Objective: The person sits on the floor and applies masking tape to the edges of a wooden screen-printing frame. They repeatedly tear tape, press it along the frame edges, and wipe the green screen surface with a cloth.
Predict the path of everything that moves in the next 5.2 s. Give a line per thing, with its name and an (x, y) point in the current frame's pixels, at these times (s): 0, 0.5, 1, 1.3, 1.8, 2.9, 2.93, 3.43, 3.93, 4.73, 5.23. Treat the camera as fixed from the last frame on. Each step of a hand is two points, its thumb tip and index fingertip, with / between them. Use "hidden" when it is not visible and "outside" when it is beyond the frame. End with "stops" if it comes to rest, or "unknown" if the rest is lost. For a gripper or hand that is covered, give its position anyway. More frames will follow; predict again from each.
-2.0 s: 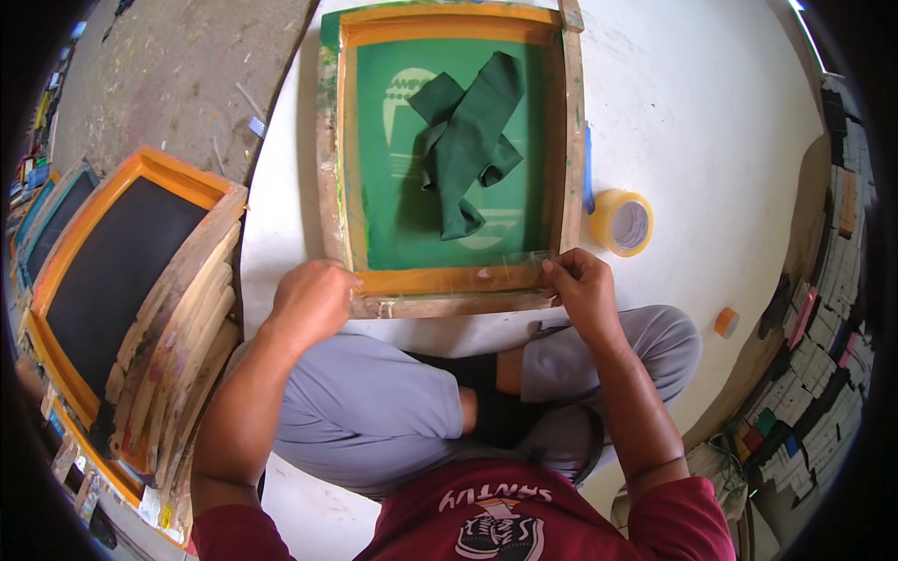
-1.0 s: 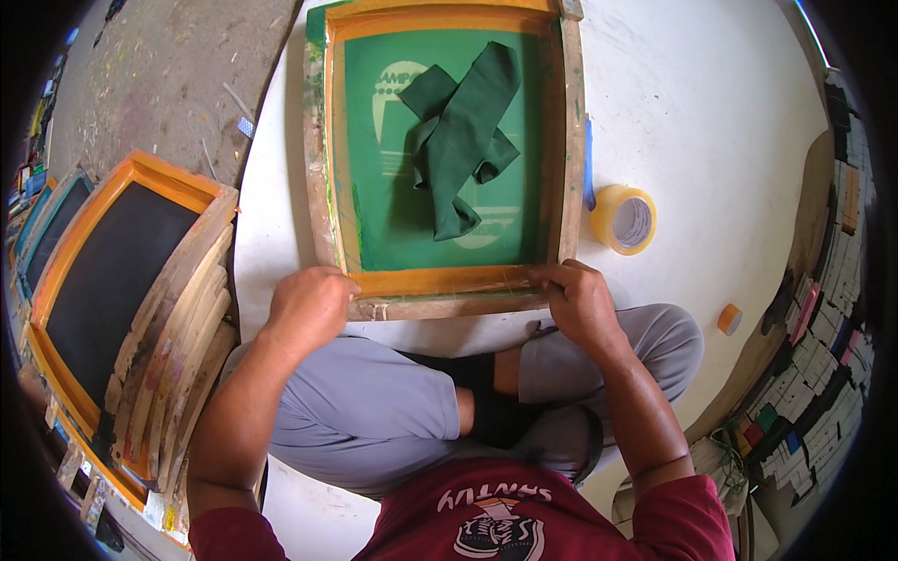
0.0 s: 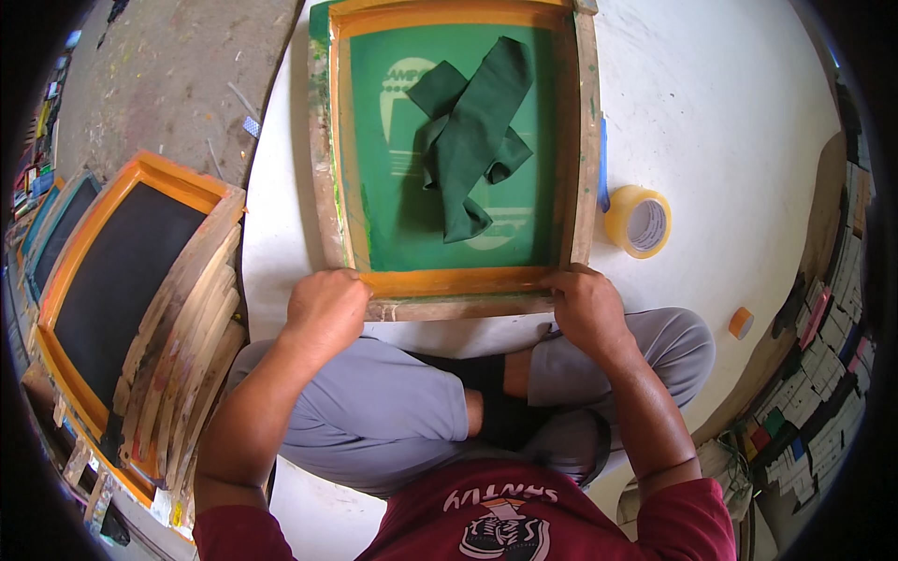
strip of clear tape: (457, 285) (458, 284) (457, 284) (458, 284) (460, 282) (460, 250) (459, 248) (467, 238) (464, 247) stops
right hand: (563, 290)/(549, 283) (561, 291)/(549, 285) (563, 295)/(548, 287) (564, 298)/(547, 290) (564, 295)/(552, 289) (545, 264)/(547, 254) (544, 261)/(545, 252) (508, 255)/(505, 243) (550, 272)/(551, 246) (555, 256)/(551, 246) (558, 268)/(553, 258)

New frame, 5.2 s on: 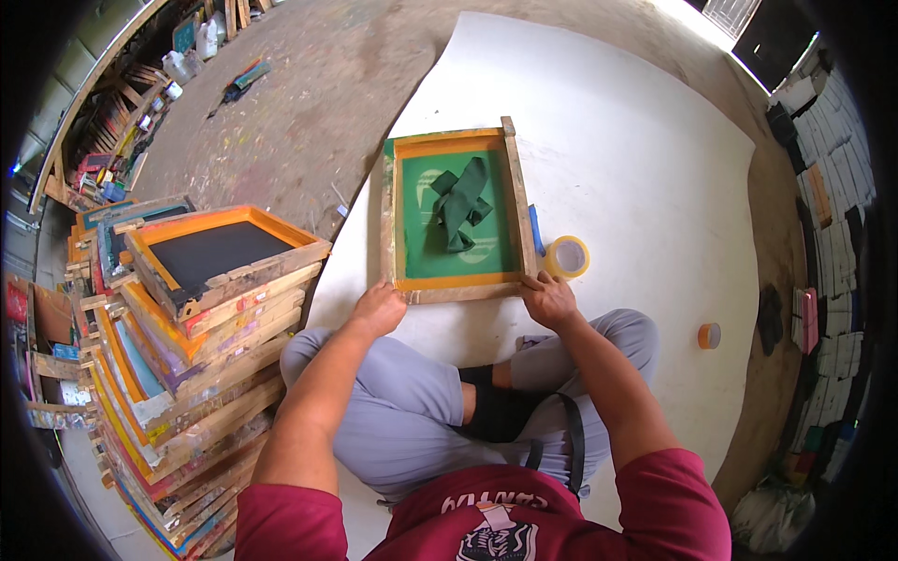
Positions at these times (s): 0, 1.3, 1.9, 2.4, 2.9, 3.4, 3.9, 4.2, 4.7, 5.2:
dark green cloth: (460, 202) (422, 240) (473, 241) (470, 243) (435, 237) (433, 241) (448, 245) stops
right hand: (527, 295)/(524, 291) (411, 296)/(413, 291) (520, 289)/(524, 285) (509, 288)/(515, 283) (417, 299)/(420, 298) (414, 297)/(419, 297) (467, 283)/(475, 284) (447, 290)/(455, 291) (447, 290)/(457, 292) (437, 297)/(446, 298)

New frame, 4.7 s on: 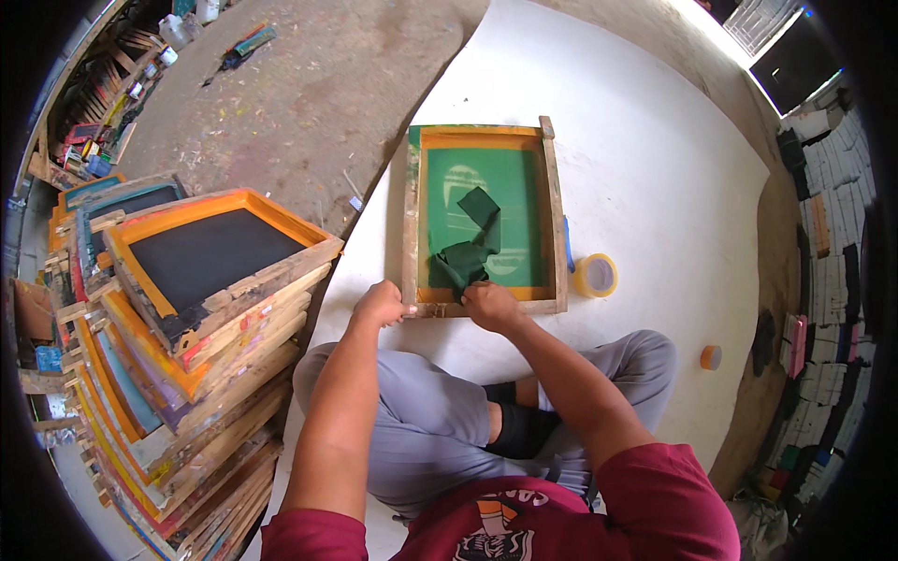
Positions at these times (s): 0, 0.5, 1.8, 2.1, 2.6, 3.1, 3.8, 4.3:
dark green cloth: (470, 245) (472, 247) (467, 238) (468, 224) (492, 206) stops
large yellowish tape roll: (595, 275) (595, 275) (595, 275) (595, 275) (595, 275) (607, 280) (609, 258) (631, 255)
left hand: (412, 311)/(397, 314) (411, 310)/(398, 313) (408, 310)/(398, 313) (411, 311)/(397, 313) (407, 273)/(411, 264) (404, 279)/(408, 276) (394, 310)/(413, 288) (396, 312)/(414, 289)
right hand: (469, 298)/(478, 301) (455, 304)/(463, 305) (435, 288)/(432, 285) (450, 242)/(452, 237) (547, 254)/(563, 231) (571, 257)/(583, 251) (594, 264)/(612, 242) (568, 249)/(574, 247)

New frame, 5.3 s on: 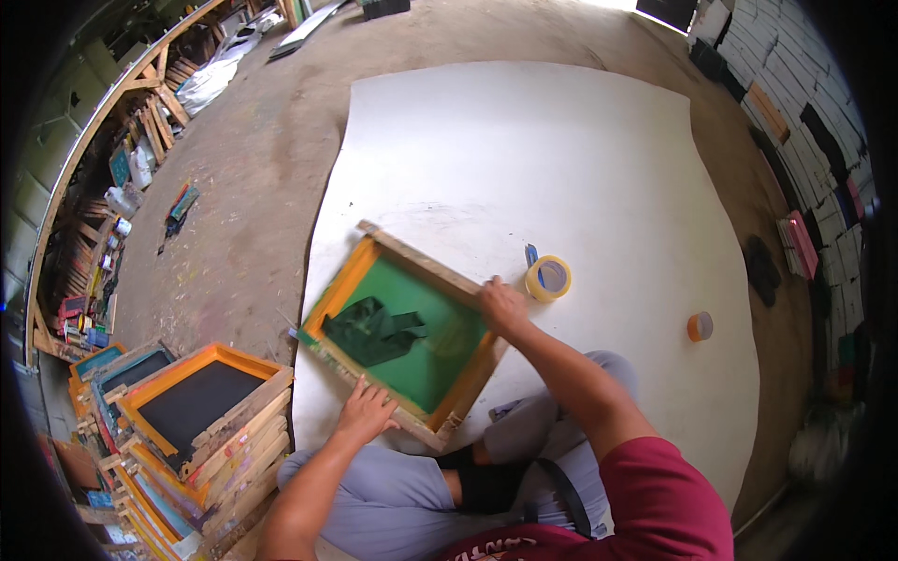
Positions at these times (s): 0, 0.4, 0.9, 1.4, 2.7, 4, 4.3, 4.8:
wooden screen-printing frame with green mesh: (404, 334) (418, 316) (430, 315) (422, 344) stops
large yellowish tape roll: (549, 278) (549, 278) (547, 276) (471, 313) (418, 429) (421, 421) stops
left hand: (397, 425)/(392, 402) (454, 402)/(442, 383) (489, 392)/(470, 373) (440, 372)/(404, 310) (424, 445)/(375, 360) (404, 402)/(385, 371) (398, 394)/(382, 367) (431, 420)/(387, 355)
right hand: (487, 301)/(488, 296) (489, 258)/(488, 248) (538, 290)/(546, 282) (507, 328)/(497, 318) (450, 418)/(432, 389) (453, 421)/(439, 395) (448, 423)/(435, 395) (442, 412)/(440, 401)

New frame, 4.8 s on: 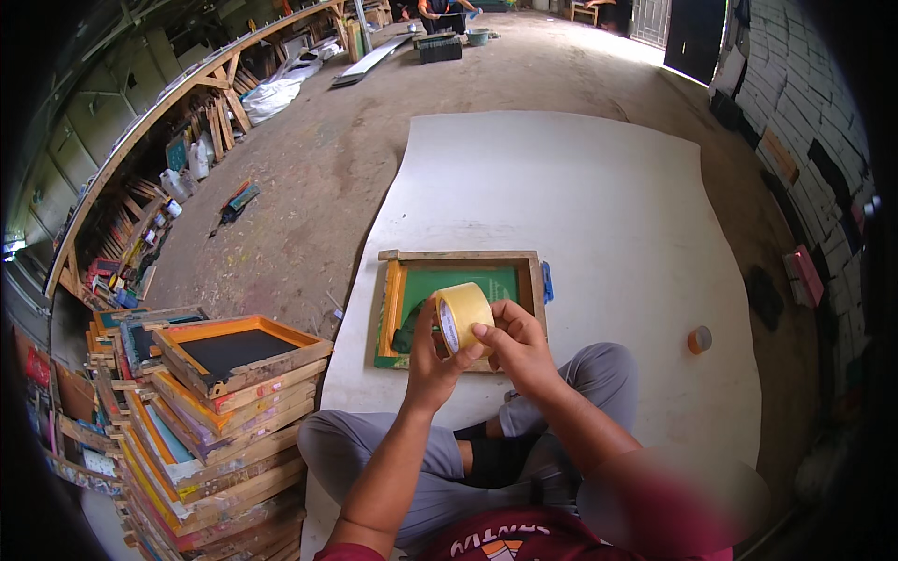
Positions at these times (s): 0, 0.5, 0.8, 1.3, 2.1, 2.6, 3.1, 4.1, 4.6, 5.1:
large yellowish tape roll: (462, 321) (464, 358) (463, 370) (455, 360) (462, 358) (464, 357) (471, 357) (477, 366) (478, 361) (477, 358)
left hand: (468, 334)/(440, 291) (473, 369)/(440, 308) (444, 334)/(433, 318) (455, 379)/(422, 314) (456, 352)/(434, 319) (449, 340)/(439, 323) (451, 330)/(451, 330) (463, 337)/(454, 336) stops
right hand: (478, 326)/(476, 325) (483, 361)/(478, 349) (479, 376)/(482, 363) (484, 384)/(476, 364) (491, 367)/(486, 350) (485, 352)/(483, 348) (494, 346)/(484, 348) (499, 348)/(489, 357) stops

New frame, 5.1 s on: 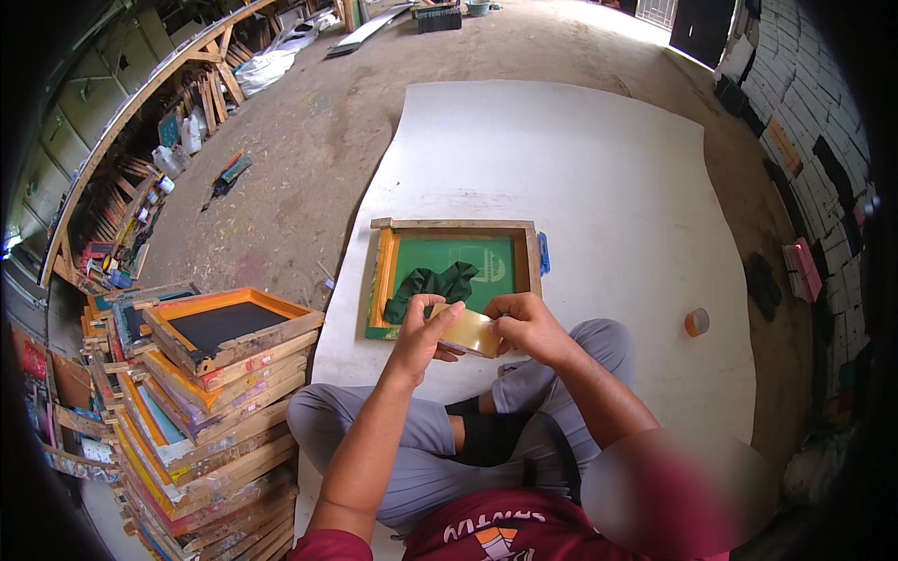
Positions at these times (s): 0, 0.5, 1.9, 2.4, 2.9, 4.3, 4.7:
large yellowish tape roll: (469, 331) (471, 328) (469, 321) (469, 320) (468, 320) (444, 302) (440, 303)
left hand: (456, 303)/(442, 301) (459, 302)/(445, 302) (456, 293)/(441, 295) (454, 292)/(441, 296) (454, 291)/(440, 295) (429, 284)/(420, 292) (430, 289)/(409, 290)
right hand: (492, 323)/(485, 326) (494, 325)/(487, 324) (489, 325)/(486, 319) (487, 325)/(485, 316) (487, 326)/(486, 312) (478, 312)/(483, 303) (477, 308)/(479, 304)

